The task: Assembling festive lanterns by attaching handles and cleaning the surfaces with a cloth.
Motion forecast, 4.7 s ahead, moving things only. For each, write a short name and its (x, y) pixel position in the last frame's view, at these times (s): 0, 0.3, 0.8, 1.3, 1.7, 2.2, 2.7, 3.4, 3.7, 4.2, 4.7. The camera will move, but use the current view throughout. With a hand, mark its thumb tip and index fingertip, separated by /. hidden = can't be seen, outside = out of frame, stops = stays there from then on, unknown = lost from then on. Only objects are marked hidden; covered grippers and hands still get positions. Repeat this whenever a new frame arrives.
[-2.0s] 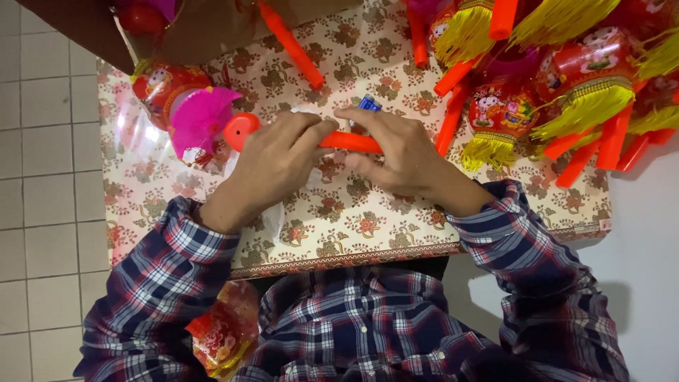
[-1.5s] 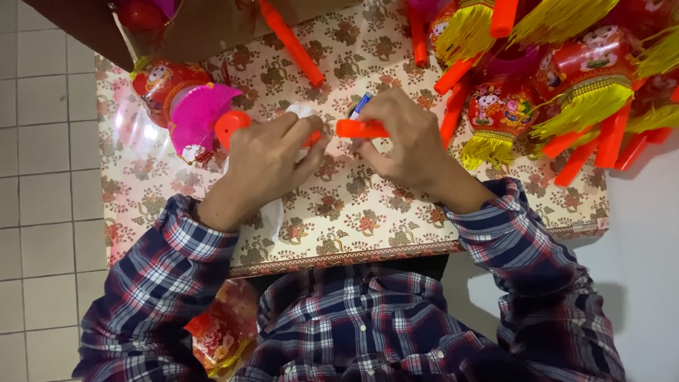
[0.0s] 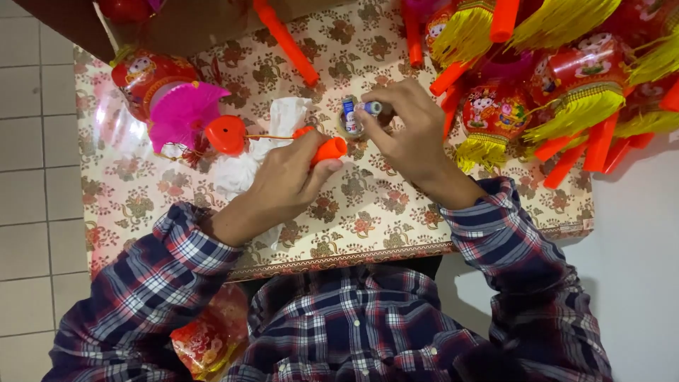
orange handle tube: (321, 152) (328, 157) (329, 161) (330, 161) (323, 156) (329, 150) (335, 162) (394, 104) (360, 124) (364, 126) (361, 135)
orange handle cap: (303, 134) (303, 134) (303, 134) (303, 134) (303, 134) (303, 134) (303, 134) (302, 123) (317, 118) (327, 121) (332, 122)
blue and white battery: (368, 108) (365, 142) (344, 154) hidden hidden hidden hidden hidden hidden hidden hidden
blue and white battery: (350, 117) (350, 117) (350, 117) (350, 117) (355, 115) (354, 147) (373, 118) (398, 81) (347, 116) hidden hidden
left hand: (340, 162)/(330, 151) (338, 169)/(334, 155) (341, 173)/(340, 153) (342, 171)/(340, 156) (334, 166)/(331, 149) (341, 158)/(341, 139) (343, 167)/(341, 143) (311, 135)/(288, 115) (318, 131)/(318, 104) (321, 139)/(323, 121) (327, 140)/(332, 127)
right hand: (361, 108)/(365, 96) (368, 155)/(389, 144) (350, 162)/(350, 157) (372, 132)/(364, 129) (351, 123)/(351, 107) (366, 160)/(376, 150) (346, 185)/(331, 158) (373, 119)/(370, 118) (368, 128)/(344, 123) (343, 135)/(347, 112) (339, 143)/(346, 121)

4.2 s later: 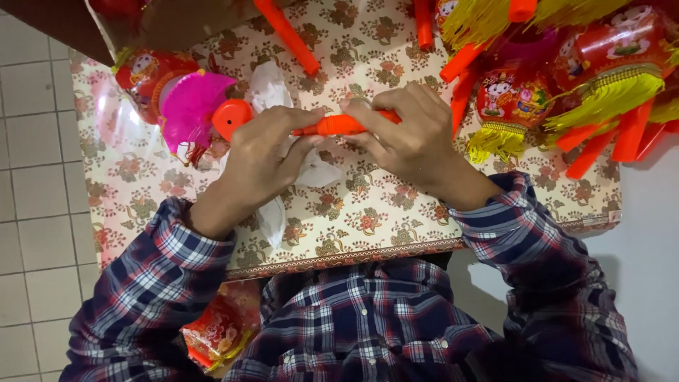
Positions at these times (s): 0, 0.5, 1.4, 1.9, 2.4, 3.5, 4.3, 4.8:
red lantern with pink top: (172, 92) (172, 92) (172, 92) (172, 92) (172, 92) (172, 92) (219, 89) (253, 108)
orange handle tube: (366, 123) (363, 132) (364, 135) (366, 138) (363, 137) (352, 159) (376, 95) (367, 110)
orange handle cap: (321, 126) (326, 130) (338, 134) (334, 136) (330, 132) hidden (353, 48) (358, 60)
left hand: (321, 138)/(323, 119) (327, 139)/(332, 126) (334, 146)/(334, 139) (332, 142)/(330, 135) (327, 138)/(329, 130) (327, 160)/(333, 150) (226, 77)/(198, 79) (199, 72)/(248, 55)
right hand: (344, 134)/(348, 109) (340, 143)/(347, 117) (355, 123)/(345, 110) (348, 142)/(341, 117) (351, 138)/(335, 120) (357, 159)/(337, 159) (387, 78)/(363, 71) (370, 102)/(358, 86)

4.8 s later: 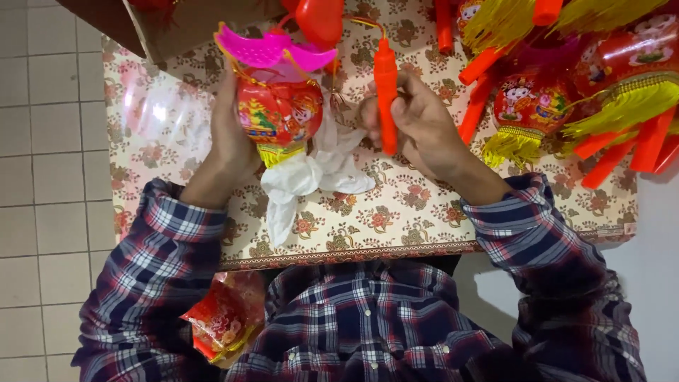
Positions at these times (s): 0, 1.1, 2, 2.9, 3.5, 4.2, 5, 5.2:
red lantern with pink top: (278, 101) (273, 92) (228, 69) stops
orange handle tube: (387, 108) (388, 113) (370, 136) (362, 142) (366, 141) (366, 139) (365, 144) (353, 143)
orange handle cap: (384, 57) (377, 72) (348, 133) (341, 147) (339, 143) (328, 135) (336, 145) (335, 141)
left hand: (230, 63)/(275, 50) (221, 54)/(275, 57) (366, 162)/(349, 105) (341, 127)/(336, 131) (341, 128)/(335, 127) (347, 146)/(328, 124) (353, 173)/(335, 132) (350, 151)/(329, 131)
right hand: (391, 101)/(379, 85) (388, 110)/(382, 102) (372, 131)/(371, 153) (362, 146)/(356, 132) (357, 150)/(354, 133) (356, 141)/(365, 124) (354, 155)/(349, 127) (355, 145)/(344, 130)

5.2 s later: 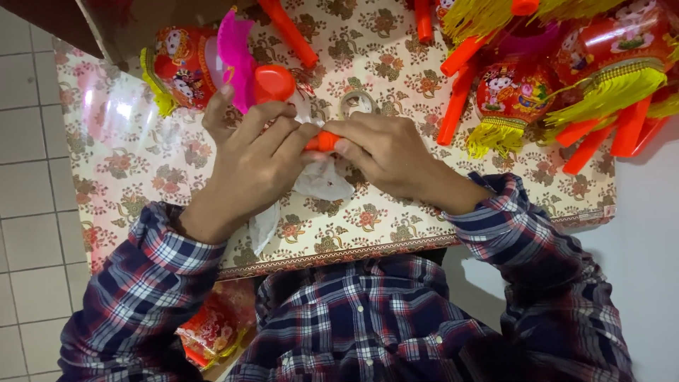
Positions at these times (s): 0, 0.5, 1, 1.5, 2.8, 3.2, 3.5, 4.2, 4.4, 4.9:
orange handle tube: (335, 142) (347, 144) (358, 144) (385, 96) (405, 84) (405, 69) (362, 105) (358, 148) (352, 146) (356, 134)
orange handle cap: (317, 141) (324, 141) (308, 132) (305, 133) (303, 134) (304, 134) (304, 135) (320, 149) (317, 145) (312, 136)
blue and white battery: hidden hidden (336, 137) (368, 93) (358, 108) stops
left hand: (333, 151)/(310, 130) (337, 150)/(319, 130) (311, 133)/(294, 129) (312, 136)/(304, 130) (318, 137)/(306, 128) (322, 140)/(307, 126) (322, 139)/(309, 123) (330, 147)/(323, 138) (330, 148)/(318, 132) (323, 141)/(310, 126)
right hand: (338, 144)/(326, 128) (335, 144)/(328, 133) (340, 138)/(348, 126) (373, 100)/(363, 83) (378, 112)/(373, 97) (375, 113)/(360, 101) (365, 106)/(360, 80) (338, 160)/(348, 123) (333, 174)/(333, 132) (345, 144)/(349, 116)

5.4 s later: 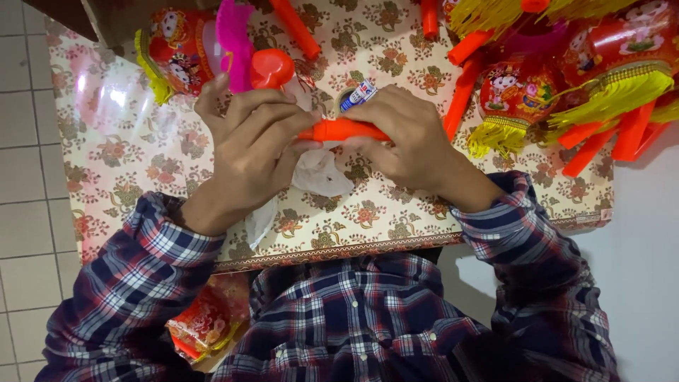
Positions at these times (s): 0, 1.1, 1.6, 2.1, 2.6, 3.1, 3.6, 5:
red lantern with pink top: (193, 51) (193, 51) (207, 51) (226, 57) (224, 62) (248, 54) (245, 79) (239, 86)
orange handle tube: (359, 131) (343, 156) (381, 82) (372, 70) (342, 82) stops
orange handle cap: (313, 132) (324, 153) (350, 44) (336, 46) (321, 57) (321, 57) hidden hidden
white cloth: (314, 172) (314, 172) (314, 172) (314, 172) (246, 190) (216, 146) (287, 88) (303, 92)
left hand: (323, 133)/(313, 122) (331, 155)/(319, 135) (245, 86)/outside (201, 40)/(210, 28) (191, 47)/(185, 5) (209, 69)/(198, 37) (207, 88)/(212, 43) (169, 82)/(185, 10)
right hand: (343, 142)/(348, 114) (346, 150)/(339, 163) (385, 79)/(389, 50) (370, 61)/(370, 44) (262, 205)/(236, 167) (255, 127)/(254, 107) (293, 82)/(333, 33) (301, 82)/(284, 87)

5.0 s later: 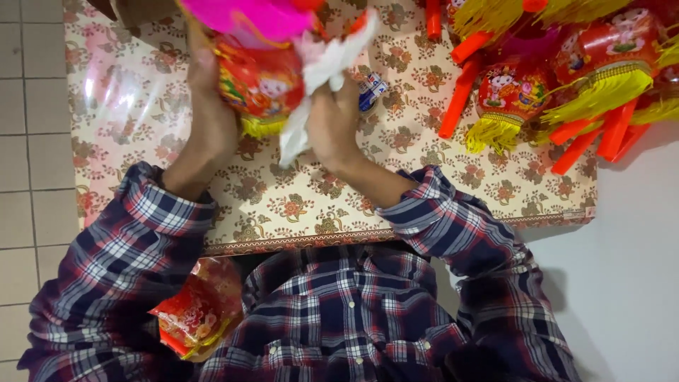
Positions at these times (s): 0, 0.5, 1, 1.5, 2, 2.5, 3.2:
red lantern with pink top: (259, 70) (246, 75) (220, 72) (231, 85) (197, 64) (159, 41) (236, 22)
orange handle tube: (359, 23) (359, 23) (359, 23) (359, 23) (359, 23) (359, 23) (329, 25)
white cloth: (321, 76) (288, 98) (271, 109) (295, 102) (268, 128) (246, 133) (285, 155)
left hand: (204, 54)/outside (184, 54)/(237, 47) (180, 46)/(223, 35) (190, 62)/(209, 60) (161, 37)/(210, 27) (103, 15)/(153, 8) (148, 12)/outside
right hand: (316, 71)/(299, 75) (291, 107)/(284, 116) (277, 102)/(262, 103) (287, 102)/(288, 123) (237, 131)/(242, 95) (238, 138)/(257, 93) (323, 50)/(354, 12)

